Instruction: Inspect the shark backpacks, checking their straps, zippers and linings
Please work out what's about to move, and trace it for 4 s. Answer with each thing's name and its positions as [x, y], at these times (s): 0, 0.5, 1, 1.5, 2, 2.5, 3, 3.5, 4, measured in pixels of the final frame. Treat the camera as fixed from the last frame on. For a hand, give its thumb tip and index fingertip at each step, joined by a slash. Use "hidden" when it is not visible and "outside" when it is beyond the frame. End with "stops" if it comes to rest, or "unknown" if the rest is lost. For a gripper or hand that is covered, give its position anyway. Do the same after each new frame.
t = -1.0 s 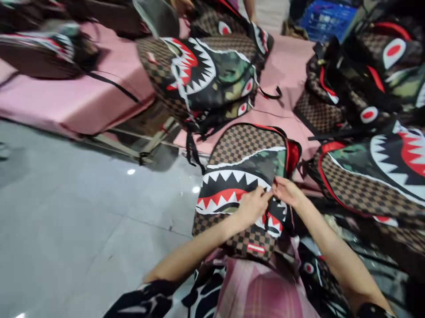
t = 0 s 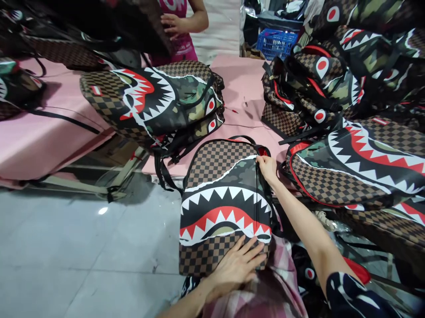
checkered and camo shark backpack: [227, 208] [226, 200] [226, 208] [227, 212] [233, 209] [237, 205] [236, 224] [226, 211] [227, 210]
small dark thread snips: hidden hidden [280, 170] [284, 230] [283, 236] [279, 240] [231, 181] [244, 186] hidden
left hand: [255, 274]/[266, 255] [220, 200]/[227, 193] [207, 150]/[209, 147] [197, 268]/[208, 257] [185, 273]/[199, 262] [239, 190]/[239, 192] [242, 203]/[233, 208] [206, 187]/[211, 185] [218, 187]/[216, 190]
right hand: [257, 155]/[255, 162] [273, 161]/[269, 158] [280, 169]/[278, 167] [281, 215]/[283, 226] [269, 238]/[278, 244] [269, 243]/[274, 249] [237, 182]/[234, 177] [241, 188]/[244, 185] [240, 155]/[243, 151]

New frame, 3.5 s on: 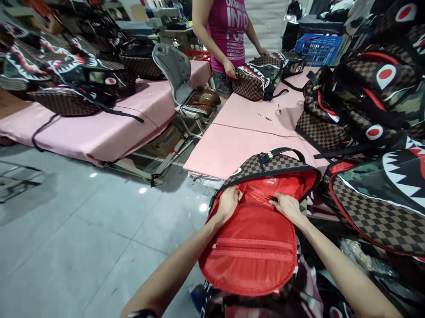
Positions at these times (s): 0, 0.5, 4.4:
checkered and camo shark backpack: [254, 223] [257, 222] [292, 160]
left hand: [237, 194]/[242, 193] [248, 196]/[245, 198] [226, 138]/[234, 142]
right hand: [271, 201]/[274, 198] [276, 168]/[278, 163] outside

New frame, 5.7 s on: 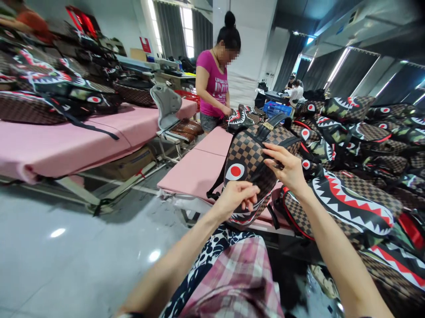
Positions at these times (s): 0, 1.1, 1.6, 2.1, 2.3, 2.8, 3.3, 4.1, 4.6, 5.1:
checkered and camo shark backpack: [256, 172] [250, 237] [250, 229] [248, 231] [245, 228] [246, 226] [244, 226] [245, 222] stops
small dark thread snips: [278, 164] [268, 241] hidden hidden hidden hidden hidden hidden hidden hidden
left hand: [254, 186]/[253, 197] [255, 232]/[257, 231] [254, 225]/[268, 208] [231, 265]/[234, 261] [226, 265]/[230, 270] [226, 271]/[233, 268] [227, 266]/[234, 268] stops
right hand: [266, 161]/[261, 152] [260, 238]/[260, 237] [252, 249]/[255, 248] [261, 266]/[250, 264] [259, 273]/[246, 271] [256, 271]/[245, 272] [246, 259]/[243, 244] [243, 257]/[241, 258] [246, 256]/[244, 257] [243, 253]/[244, 259]

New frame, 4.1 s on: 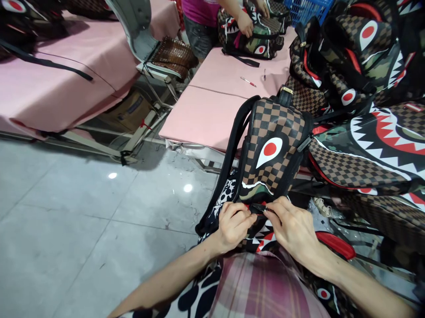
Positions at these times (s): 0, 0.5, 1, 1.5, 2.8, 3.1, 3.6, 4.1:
checkered and camo shark backpack: [269, 175] [270, 176] [268, 175] [269, 176] [263, 181] [263, 183] [267, 182] [261, 183]
small dark thread snips: hidden hidden hidden hidden [275, 221] [274, 223] [277, 222] [265, 232]
left hand: [252, 217]/[258, 218] [255, 217]/[258, 221] [253, 216]/[257, 219] [253, 215]/[258, 219] [252, 206]/[257, 209] [247, 199]/[245, 206] [217, 171]/[199, 175] [246, 224]/[250, 222]
right hand: [269, 211]/[266, 209] [274, 211]/[269, 210] [270, 207]/[269, 210] [269, 208]/[268, 209] [281, 220]/[267, 215] [285, 224]/[269, 218] [285, 221]/[274, 220] [274, 230]/[258, 220]

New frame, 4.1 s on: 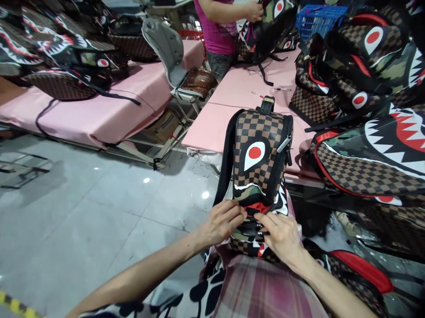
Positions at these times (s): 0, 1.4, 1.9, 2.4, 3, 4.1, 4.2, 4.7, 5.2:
checkered and camo shark backpack: [259, 183] [233, 184] [257, 181] [258, 169] [265, 189] [271, 181] [271, 181] [283, 182] [283, 179]
small dark thread snips: [261, 230] hidden hidden [271, 177] [279, 187] hidden hidden [294, 256] [304, 240]
right hand: [270, 229]/[255, 217] [283, 179]/[278, 168] unknown

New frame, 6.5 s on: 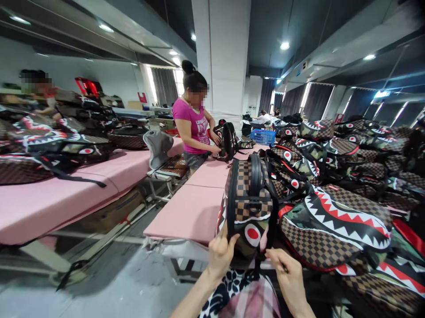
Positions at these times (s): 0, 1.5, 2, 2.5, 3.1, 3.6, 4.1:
left hand: [239, 233]/[237, 230] [244, 232]/[238, 213] stops
right hand: [274, 252]/[265, 251] [267, 198]/[254, 196] [263, 196]/[260, 192] [262, 196]/[260, 192] [263, 195]/[260, 193] [264, 204]/[258, 200] [264, 208]/[257, 204]

